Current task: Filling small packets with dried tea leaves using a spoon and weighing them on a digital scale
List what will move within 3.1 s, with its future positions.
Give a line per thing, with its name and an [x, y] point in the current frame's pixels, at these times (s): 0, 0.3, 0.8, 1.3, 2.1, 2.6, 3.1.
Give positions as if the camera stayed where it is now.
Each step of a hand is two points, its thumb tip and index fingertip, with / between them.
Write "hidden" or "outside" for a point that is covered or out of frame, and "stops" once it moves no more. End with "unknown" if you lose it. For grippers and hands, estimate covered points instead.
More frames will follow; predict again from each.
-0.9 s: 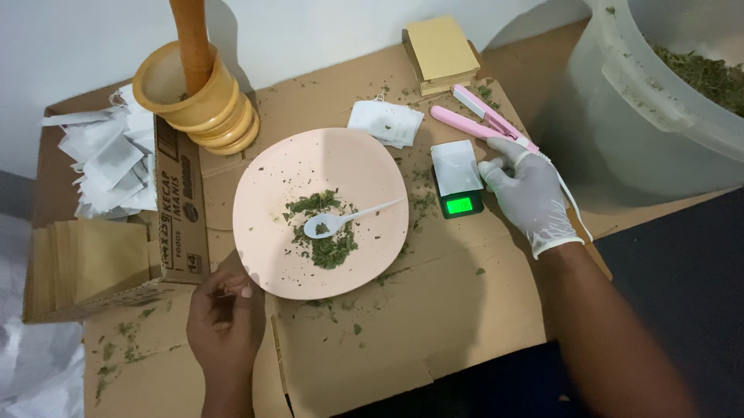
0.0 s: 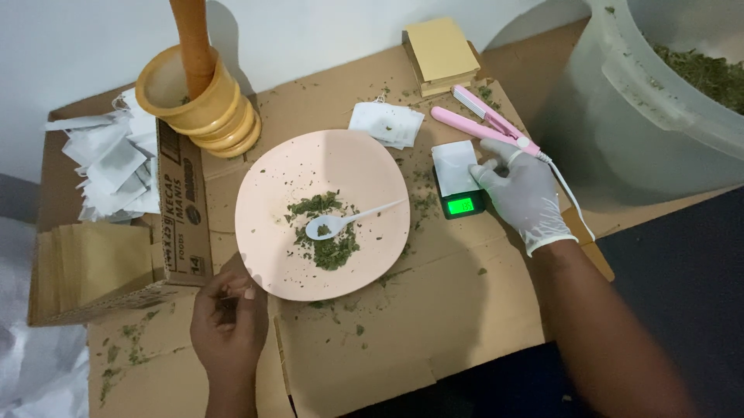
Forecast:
small white tea packet: [456, 167] [458, 168] [453, 150] [321, 190] [267, 229] [273, 230] [274, 233]
left hand: [248, 290]/[236, 276] [248, 291]/[234, 277] [251, 291]/[243, 279] [268, 264]/[251, 232] [268, 239]/[252, 222] [268, 242]/[257, 232] [269, 242]/[263, 239]
right hand: [474, 167]/[481, 144] [478, 168]/[482, 144] [465, 150]/[450, 133] [331, 203]/[332, 181] [353, 209]/[348, 190] [429, 179]/[426, 158] [463, 172]/[450, 145]

